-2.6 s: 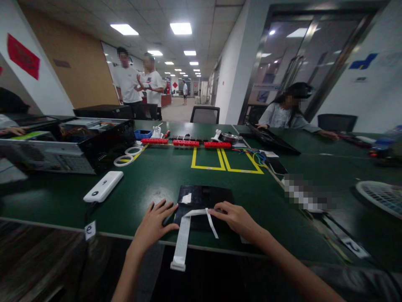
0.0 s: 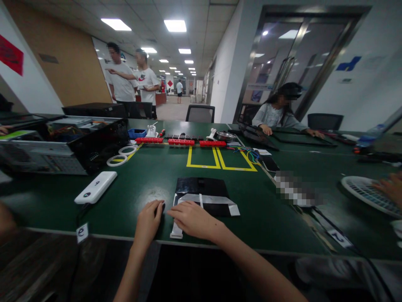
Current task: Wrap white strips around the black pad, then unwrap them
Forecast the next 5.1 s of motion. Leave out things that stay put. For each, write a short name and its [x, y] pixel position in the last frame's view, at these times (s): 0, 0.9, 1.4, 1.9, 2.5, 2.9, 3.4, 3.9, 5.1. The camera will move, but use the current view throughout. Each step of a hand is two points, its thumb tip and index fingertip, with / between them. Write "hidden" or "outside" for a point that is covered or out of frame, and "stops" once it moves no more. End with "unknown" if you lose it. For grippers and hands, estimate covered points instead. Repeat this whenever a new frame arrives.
black rectangular pad: [202, 196] [249, 190] [256, 188] [256, 187] [254, 188] [242, 188] [209, 196] [197, 204] [200, 204]
white flat ribbon strip: [198, 199] [252, 190] [268, 189] [293, 161] [268, 184] [268, 184] [268, 184] [268, 184] [245, 191]
left hand: [162, 204]/[166, 202] [162, 204]/[165, 203] [163, 204]/[165, 203] [163, 205]/[166, 203] [163, 205]/[166, 203] [165, 205]/[167, 203] [171, 209]/[172, 202] [178, 223]/[180, 206] [178, 222]/[180, 205]
right hand: [175, 220]/[167, 215] [230, 201]/[220, 189] [256, 194]/[241, 183] [302, 180]/[288, 164] [262, 192]/[260, 186] [235, 193]/[234, 182] [204, 207]/[200, 190] [207, 201]/[198, 190] [246, 181]/[246, 182]

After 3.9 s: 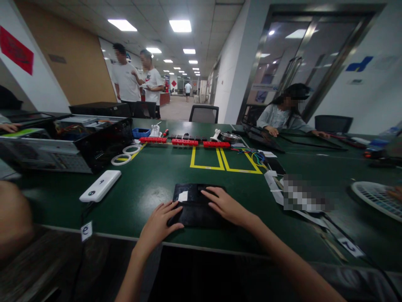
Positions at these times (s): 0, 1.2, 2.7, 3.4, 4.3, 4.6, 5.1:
black rectangular pad: [200, 206] [203, 205] [205, 198] [204, 197] [205, 198] [205, 197] [215, 197]
white flat ribbon strip: [278, 193] [253, 196] [199, 201] [198, 201] [198, 201] [196, 200] [206, 199]
left hand: [181, 224]/[183, 207] [181, 223]/[183, 207] [193, 211]/[199, 201] [200, 223]/[203, 206] [168, 204]/[171, 197] [165, 208]/[169, 202] [166, 208]/[169, 202]
right hand: [211, 204]/[202, 192] [252, 184]/[252, 185] [201, 203]/[195, 198] [201, 201]/[195, 199] [227, 193]/[221, 191] [202, 202]/[197, 191] [206, 208]/[198, 195]

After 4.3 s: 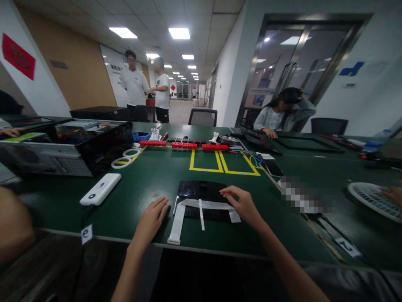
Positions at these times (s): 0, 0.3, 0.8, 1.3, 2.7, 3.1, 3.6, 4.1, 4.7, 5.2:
black rectangular pad: [203, 200] [204, 199] [213, 199] [253, 194] [259, 194] [258, 193] [235, 196] [207, 201] stops
white flat ribbon strip: [197, 203] [195, 202] [205, 200] [246, 196] [285, 178] [289, 179] [289, 179] [289, 179] [289, 179] [292, 182]
left hand: [167, 206]/[170, 200] [165, 211]/[168, 205] [166, 211]/[168, 205] [165, 212]/[168, 205] [166, 212]/[168, 205] [166, 211]/[168, 204] [166, 212]/[167, 204] [168, 214]/[169, 205] [172, 220]/[174, 207] [172, 219]/[174, 207]
right hand: [225, 194]/[220, 193] [201, 204]/[196, 193] [205, 209]/[197, 197] [247, 202]/[237, 194] [289, 181]/[294, 178] [253, 194]/[252, 187] [227, 196]/[229, 188] [197, 202]/[201, 189] [231, 187]/[234, 179] [297, 199]/[296, 197]

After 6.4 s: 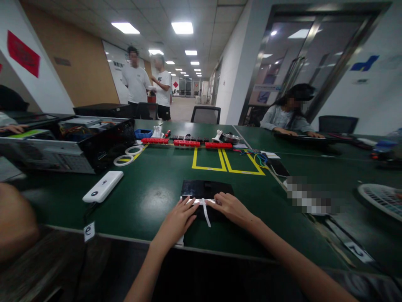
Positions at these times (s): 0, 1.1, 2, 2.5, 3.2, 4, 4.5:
black rectangular pad: [208, 200] [208, 199] [208, 200] [215, 200] [268, 197] stops
white flat ribbon strip: [200, 201] [200, 204] [201, 205] [205, 204] [259, 199] [289, 176] [292, 180]
left hand: [194, 215]/[201, 203] [202, 223]/[205, 210] [164, 209]/[166, 203] stops
right hand: [218, 204]/[205, 200] [220, 217]/[208, 206] [189, 217]/[183, 203] [196, 216]/[191, 197] [257, 208]/[248, 187] [294, 185]/[297, 188] [272, 193]/[266, 189]

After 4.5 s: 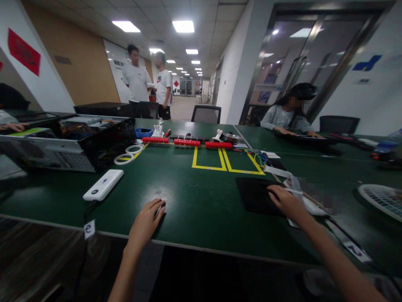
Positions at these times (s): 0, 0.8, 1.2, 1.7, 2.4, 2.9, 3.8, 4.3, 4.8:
black rectangular pad: [266, 195] [246, 198] [217, 204] [205, 201] stops
white flat ribbon strip: [291, 180] [291, 180] [291, 180] [291, 180] [292, 180] [234, 176] [198, 204] stops
left hand: [164, 208]/[166, 202] [164, 208]/[166, 203] [166, 209]/[168, 203] [179, 217]/[182, 206] [181, 217]/[184, 204] [177, 211]/[182, 202] [183, 223]/[189, 212] stops
right hand: [271, 193]/[266, 188] [234, 200]/[236, 187] [203, 208]/[207, 192] [195, 203]/[197, 190] [297, 196]/[292, 193] [250, 186]/[240, 180] [208, 210]/[199, 205] [209, 213]/[198, 208] [209, 226]/[198, 209]

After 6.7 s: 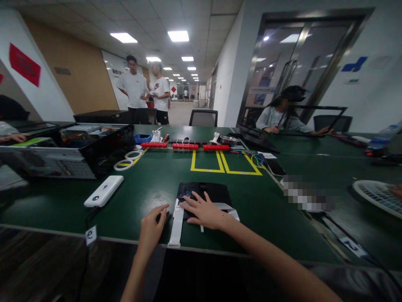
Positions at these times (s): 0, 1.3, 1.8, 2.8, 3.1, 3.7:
black rectangular pad: [204, 202] [264, 195] [264, 195] [241, 195] [221, 200] [200, 205]
white flat ribbon strip: [197, 206] [257, 197] [281, 181] [281, 174] stops
left hand: [165, 210]/[169, 207] [168, 211]/[172, 208] [168, 211]/[171, 208] [169, 211]/[172, 208] [172, 213]/[175, 208] [178, 224]/[180, 211]
right hand: [186, 222]/[179, 205] [274, 195]/[272, 192] [308, 190]/[308, 191] [229, 198]/[229, 187] [208, 203]/[209, 189] [184, 209]/[190, 194]

